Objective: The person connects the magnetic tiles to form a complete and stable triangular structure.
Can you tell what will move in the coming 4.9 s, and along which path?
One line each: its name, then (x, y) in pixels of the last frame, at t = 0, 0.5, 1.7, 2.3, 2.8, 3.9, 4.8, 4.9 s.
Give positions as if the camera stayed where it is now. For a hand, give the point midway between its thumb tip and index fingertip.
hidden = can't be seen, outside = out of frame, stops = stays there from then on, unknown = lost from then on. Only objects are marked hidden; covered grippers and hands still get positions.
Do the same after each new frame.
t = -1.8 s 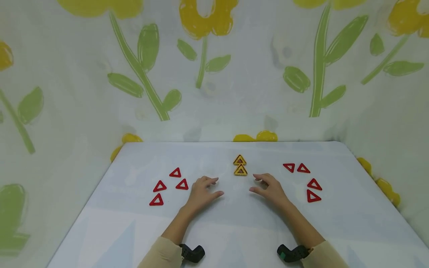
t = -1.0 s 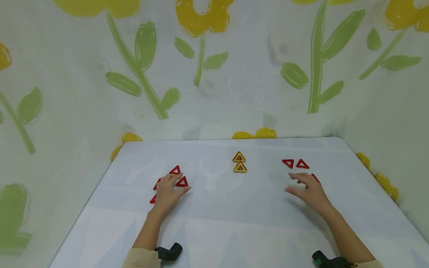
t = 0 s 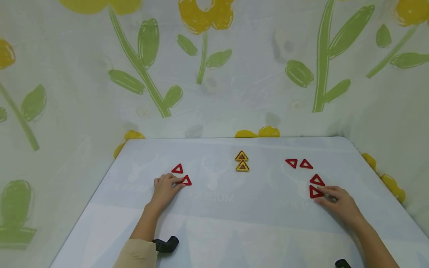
red triangular magnetic tile: (186, 181) (189, 184) (206, 191) (215, 194) (222, 195) (237, 198) stops
red triangular magnetic tile: (315, 193) (309, 195) (289, 197) (278, 198) (269, 198) (252, 199) (246, 198) (246, 198)
left hand: (182, 183) (185, 186) (203, 192) (211, 194) (218, 197) (234, 199) stops
right hand: (316, 195) (311, 197) (290, 199) (280, 200) (270, 200) (252, 199) (247, 199) (246, 199)

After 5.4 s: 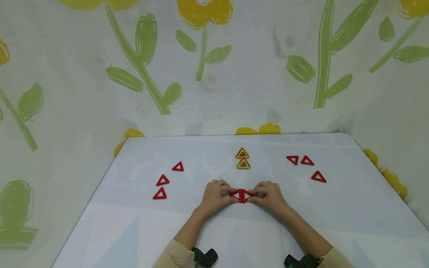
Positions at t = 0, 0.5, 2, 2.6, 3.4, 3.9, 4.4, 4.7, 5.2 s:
red triangular magnetic tile: (318, 177) (318, 177) (318, 177) (318, 178) (310, 181) (305, 184) (296, 187) (291, 189) (283, 192)
right hand: (247, 197) (252, 194) (312, 176) (319, 179) (312, 181) (306, 184) (298, 188) (292, 190) (284, 192)

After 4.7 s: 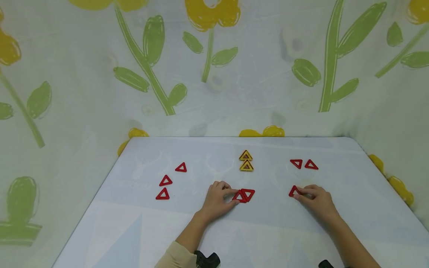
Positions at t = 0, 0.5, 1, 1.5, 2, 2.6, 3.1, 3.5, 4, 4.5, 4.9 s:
red triangular magnetic tile: (295, 193) (287, 195) (279, 197) (269, 198) (261, 199) (258, 200) (257, 200) (257, 202) (256, 206) stops
right hand: (295, 193) (287, 196) (280, 198) (270, 199) (261, 200) (257, 202) (258, 201) (272, 194) (293, 183) (304, 176) (312, 170)

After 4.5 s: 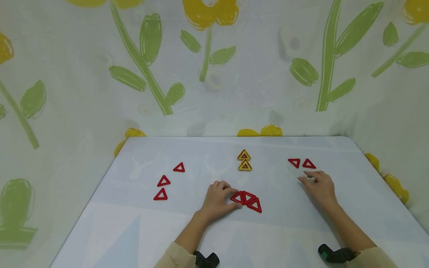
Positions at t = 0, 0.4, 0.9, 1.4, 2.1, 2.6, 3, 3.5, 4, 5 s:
red triangular magnetic tile: (308, 164) (308, 164) (309, 164) (309, 164) (307, 171) (305, 175) (301, 178) (296, 181) (290, 184) (279, 188)
right hand: (302, 176) (310, 169) (309, 164) (308, 165) (306, 172) (303, 176) (301, 179) (297, 182) (291, 185) (279, 189)

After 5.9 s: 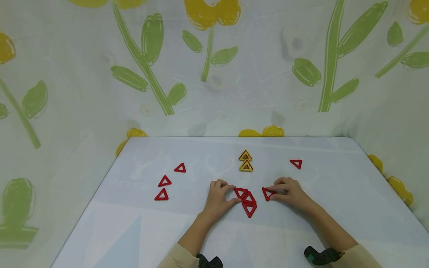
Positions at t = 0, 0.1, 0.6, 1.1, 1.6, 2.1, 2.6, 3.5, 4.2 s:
red triangular magnetic tile: (268, 194) (266, 194) (259, 195) (258, 195) stops
right hand: (268, 195) (266, 195) (259, 195) (256, 195) (253, 195) (257, 195) stops

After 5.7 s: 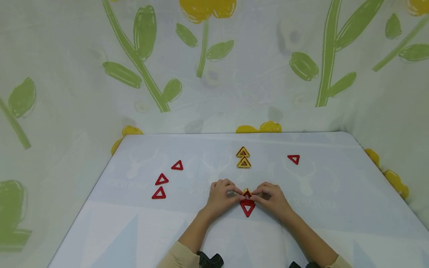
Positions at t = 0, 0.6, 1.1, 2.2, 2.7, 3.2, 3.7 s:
red triangular magnetic tile: (247, 208) (250, 209) (253, 208) (256, 199) (255, 197) (254, 196) (252, 195)
right hand: (251, 198) (249, 201) (247, 206) (253, 200) (257, 199) (257, 198) (254, 197)

